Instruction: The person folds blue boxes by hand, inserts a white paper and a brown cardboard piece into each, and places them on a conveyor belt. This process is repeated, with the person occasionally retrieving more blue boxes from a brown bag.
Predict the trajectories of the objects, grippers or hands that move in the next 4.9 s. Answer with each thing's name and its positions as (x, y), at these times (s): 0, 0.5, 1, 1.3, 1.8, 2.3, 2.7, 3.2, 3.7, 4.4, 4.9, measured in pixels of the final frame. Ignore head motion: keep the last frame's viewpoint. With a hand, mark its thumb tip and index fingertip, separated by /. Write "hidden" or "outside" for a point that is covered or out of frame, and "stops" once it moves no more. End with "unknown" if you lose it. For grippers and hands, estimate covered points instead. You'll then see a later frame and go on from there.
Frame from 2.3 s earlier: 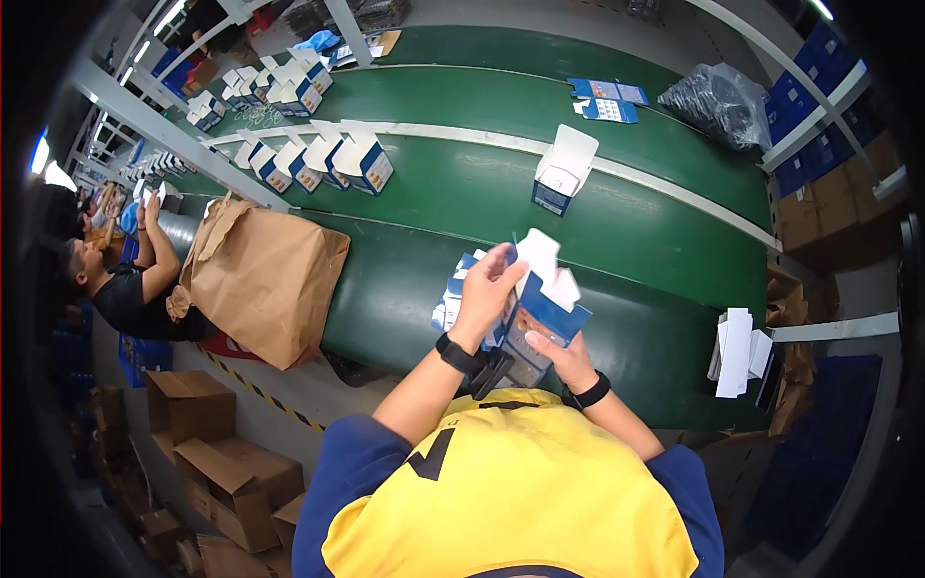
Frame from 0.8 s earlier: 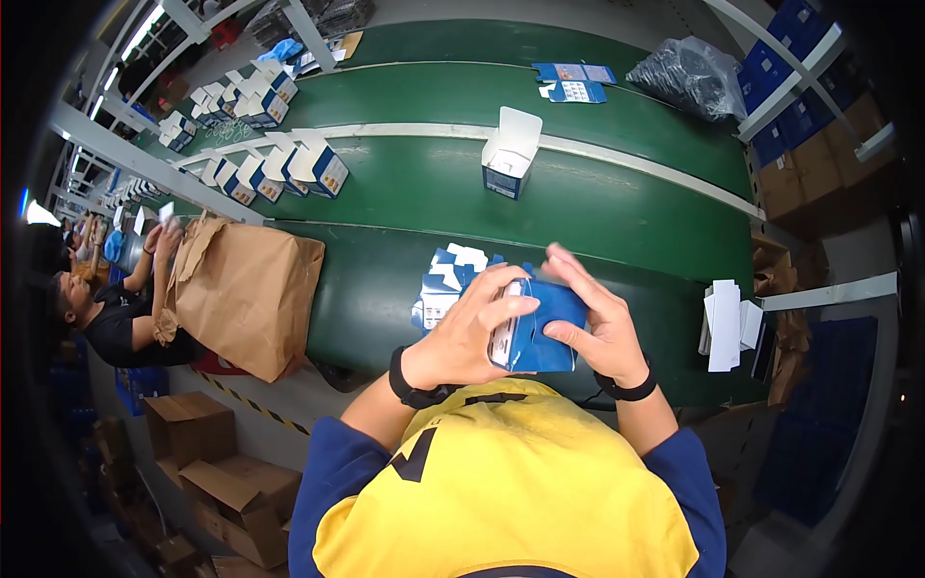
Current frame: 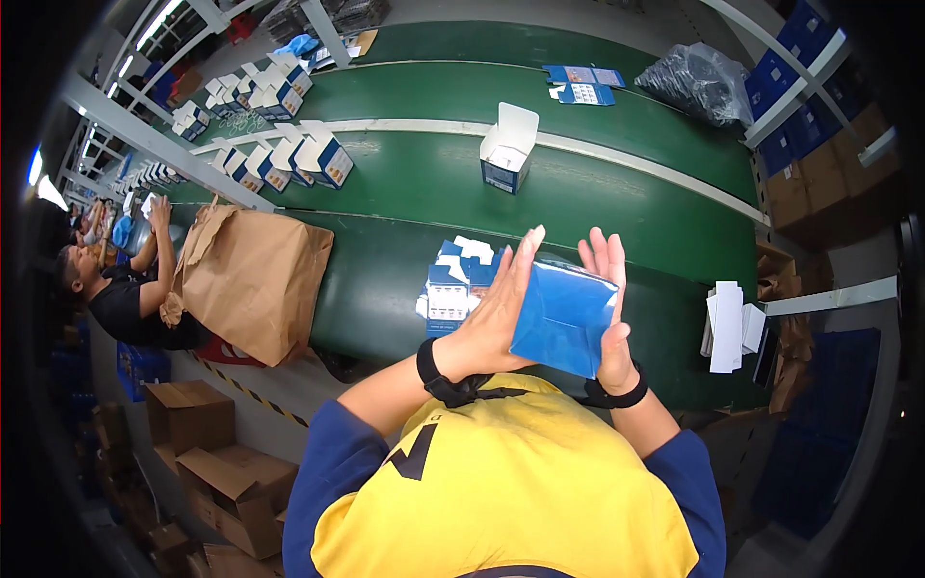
blue folding box: (562, 318) (564, 207) (575, 162) stops
blue folding box: hidden hidden (497, 304) (517, 295) (620, 284) (647, 284) (656, 292) (648, 301) (675, 288) (625, 184) (618, 172)
left hand: (564, 358)/(543, 249) (487, 286)/(484, 242) (472, 308)/(443, 279) (486, 273)/(472, 250) (571, 319)/(562, 249) (573, 322)/(572, 249) (589, 343)/(603, 302) (585, 347)/(602, 291) (603, 349)/(591, 250) (522, 279)/(513, 236) (515, 299)/(499, 271)
right hand: (643, 318)/(613, 236) (571, 243)/(586, 205) (546, 281)/(549, 266) (544, 307)/(547, 292) (569, 333)/(619, 250) (608, 328)/(625, 236) (640, 296)/(627, 245) (596, 312)/(601, 267) (632, 303)/(619, 238) (605, 222)/(625, 184) (583, 282)/(590, 267)

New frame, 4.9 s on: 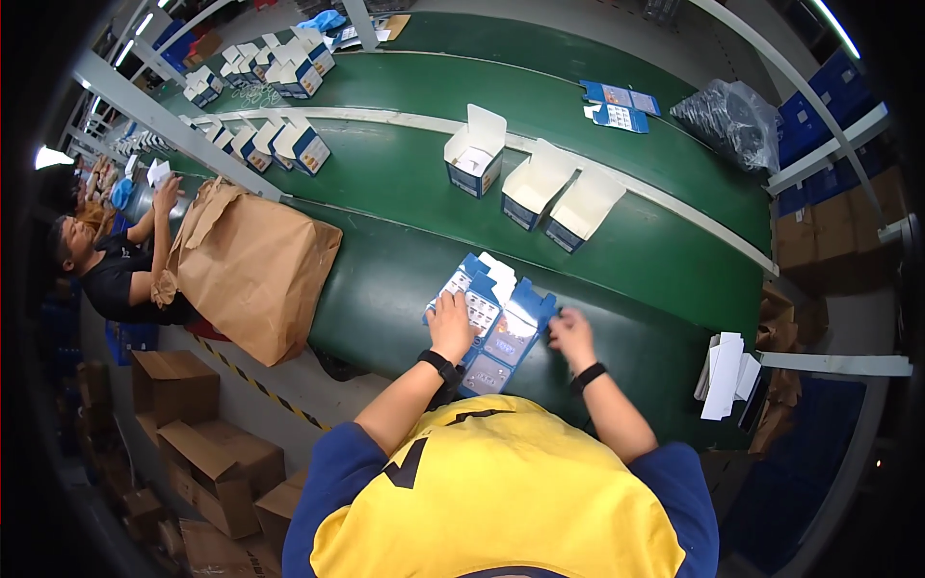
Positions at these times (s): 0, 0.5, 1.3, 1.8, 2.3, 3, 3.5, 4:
blue folding box: (494, 329) (531, 323) (602, 335) (609, 347) (601, 358) (635, 348) (600, 275) (620, 197)
left hand: (475, 327)/(461, 296) (514, 281)/(500, 267) (571, 369)/(576, 285) (583, 384)/(601, 340) (576, 394)/(611, 334) (613, 384)/(606, 279) (544, 311)/(570, 283) (515, 325)/(499, 293)
right hand: (551, 319)/(561, 304) (530, 375)/(551, 330) (607, 363)/(638, 276) (620, 336)/(633, 280) (590, 358)/(601, 303) (673, 363)/(653, 285) (616, 287)/(604, 258) (597, 252)/(637, 221)

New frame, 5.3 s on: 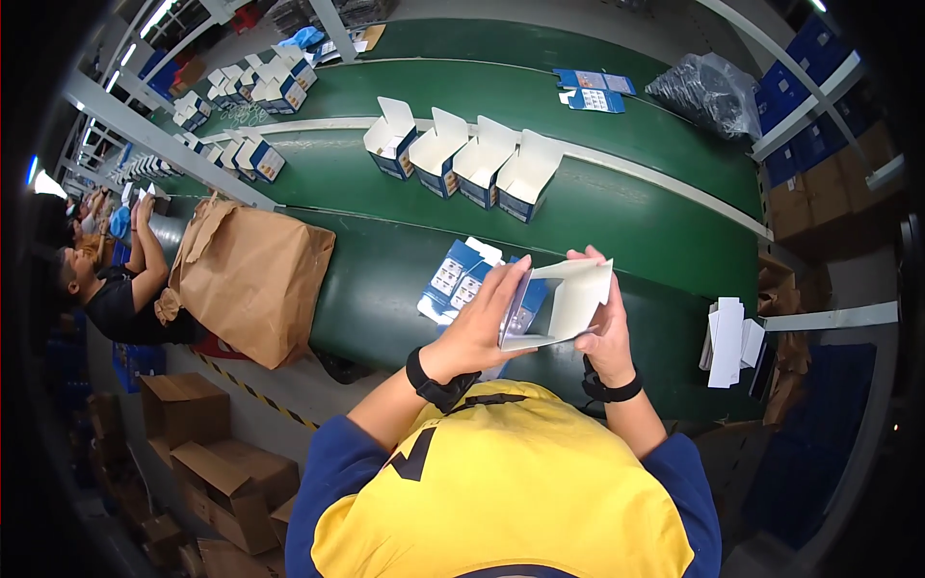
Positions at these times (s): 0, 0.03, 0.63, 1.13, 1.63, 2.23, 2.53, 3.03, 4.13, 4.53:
blue folding box: (555, 305) (557, 306) (570, 319) (562, 323) (572, 324) (578, 287) (583, 183) (577, 175) stops
stack of flat blue boxes: (465, 286) (465, 286) (465, 286) (465, 286) (465, 286) (465, 286) (465, 286) (538, 303) (549, 304) (558, 315)
left hand: (535, 350)/(524, 259) (535, 349)/(526, 259) (551, 365)/(563, 307) (548, 365)/(565, 300) (557, 371)/(560, 284) (544, 315)/(573, 288) (495, 307)/(481, 268) (503, 310)/(487, 296) (492, 267)/(499, 269) (469, 238)/(474, 241)
right hand: (575, 338)/(602, 247) (573, 335)/(599, 247) (580, 313)/(591, 251) (559, 323)/(562, 273) (574, 317)/(567, 262) (604, 265)/(579, 254) (569, 217)/(602, 182) (564, 315)/(580, 304) (556, 317)/(558, 303) (562, 334)/(552, 309)

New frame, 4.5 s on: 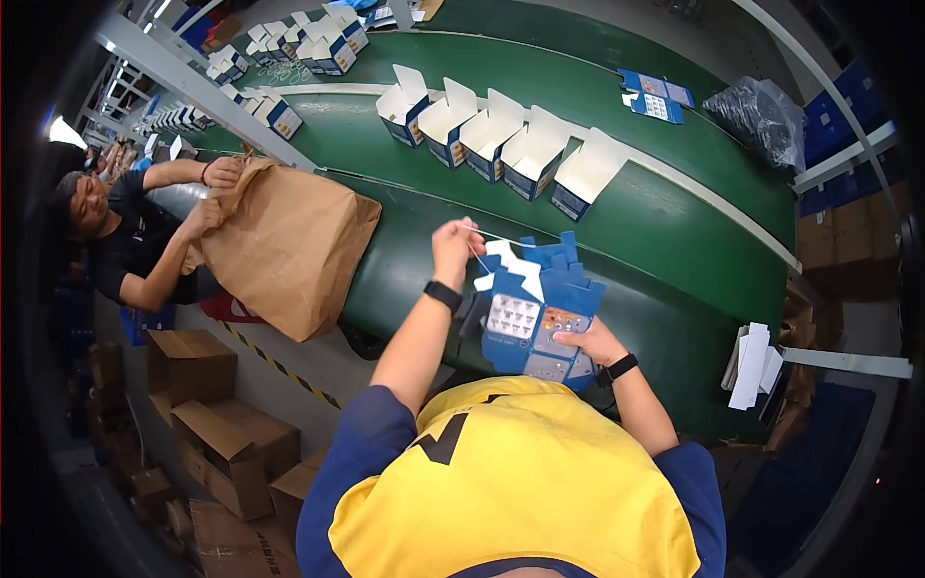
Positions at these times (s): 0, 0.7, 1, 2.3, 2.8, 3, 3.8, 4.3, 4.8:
stack of flat blue boxes: (538, 315) (560, 382) (647, 372) (633, 333) (617, 317) (642, 328) stops
thin pale rubber band: (484, 246) (562, 302) (517, 297) hidden hidden hidden hidden hidden hidden
blue folding box: hidden hidden hidden hidden hidden (584, 313) (629, 303) (645, 316) (652, 317)
left hand: (472, 224)/(478, 228) (572, 270)/(559, 257) (493, 252)/(494, 259) (573, 280)/(546, 252) (577, 305)/(555, 279) (561, 302)/(542, 281) (623, 278)/(615, 246) (631, 282)/(609, 262) (648, 303)/(612, 267)
right hand: (554, 336)/(548, 309) (593, 375)/(601, 360) (639, 364)/(638, 340) (605, 315)/(610, 288) (581, 349)/(612, 312) (585, 342)/(613, 307) (634, 349)/(644, 309) (660, 324)/(658, 299) (665, 331)/(683, 281)

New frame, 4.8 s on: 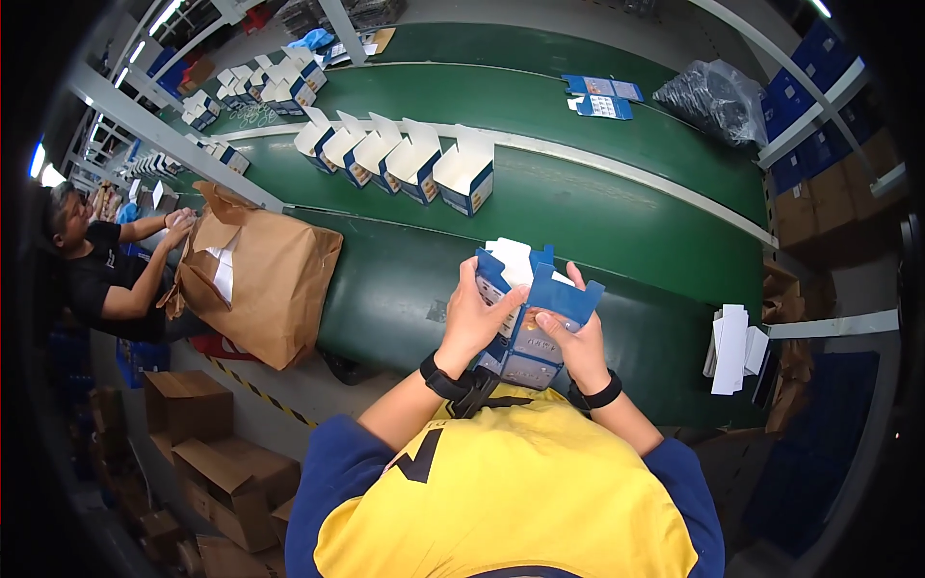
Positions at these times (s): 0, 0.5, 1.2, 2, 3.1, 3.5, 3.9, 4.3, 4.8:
blue folding box: (532, 308) (566, 292) (576, 317) (578, 336) (628, 348) (656, 377) (652, 373) (645, 373) (645, 401)
left hand: (523, 293)/(489, 265) (553, 338)/(545, 264) (565, 369)/(580, 315) (567, 382)/(572, 293) (609, 410)/(613, 329) (618, 427)/(641, 345) (614, 425)/(634, 352) (606, 420)/(645, 357) (603, 433)/(648, 296)
right hand: (538, 319)/(569, 267) (557, 319)/(625, 239) (628, 285)/(612, 241) (589, 332)/(585, 289) (639, 346)/(616, 328) (629, 349)/(605, 330) (629, 323)/(619, 309) (637, 305)/(637, 290) (657, 314)/(637, 296)

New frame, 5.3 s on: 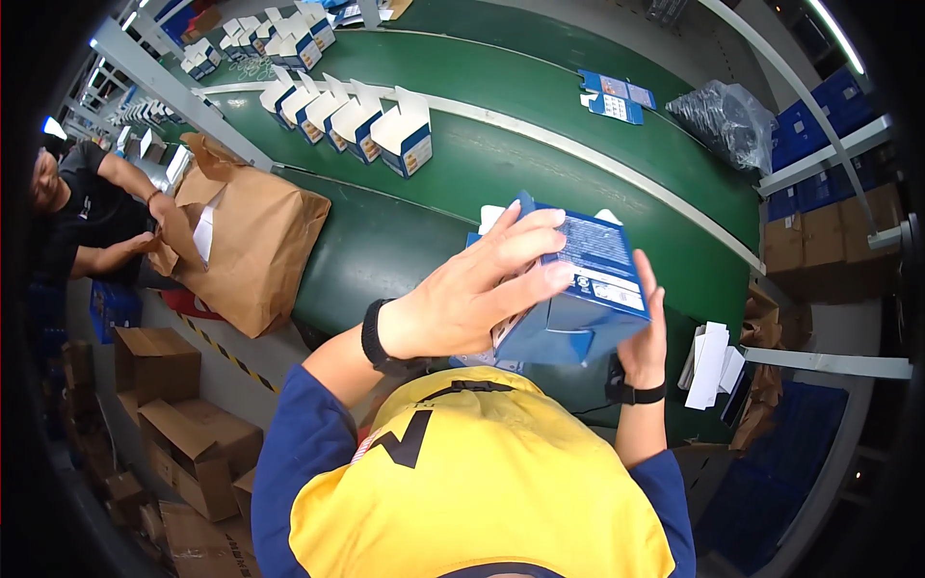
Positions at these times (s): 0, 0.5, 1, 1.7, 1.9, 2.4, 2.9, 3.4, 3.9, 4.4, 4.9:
blue folding box: (571, 286) (543, 280) (551, 230) (601, 195) stops
blue folding box: hidden hidden hidden (526, 303) (526, 312) (557, 306) (600, 310) (614, 314) (611, 319) (598, 332) (613, 341)
left hand: (535, 325)/(566, 266) (522, 302)/(542, 258) (524, 294)/(511, 218) (504, 319)/(491, 272) (503, 316)/(489, 274) (541, 263)/(536, 247) (570, 345)/(574, 258) (580, 357)/(587, 266) (588, 367)/(608, 313) (578, 376)/(617, 311) (594, 384)/(626, 296)
right hand: (632, 288)/(620, 254) (572, 305)/(592, 252) (539, 282)/(584, 206) (585, 253)/(625, 228) (557, 312)/(567, 303) (543, 355)/(572, 285) (605, 354)/(640, 256) (634, 337)/(636, 261) (622, 319)/(638, 267) (595, 337)/(607, 285) (630, 330)/(624, 275)

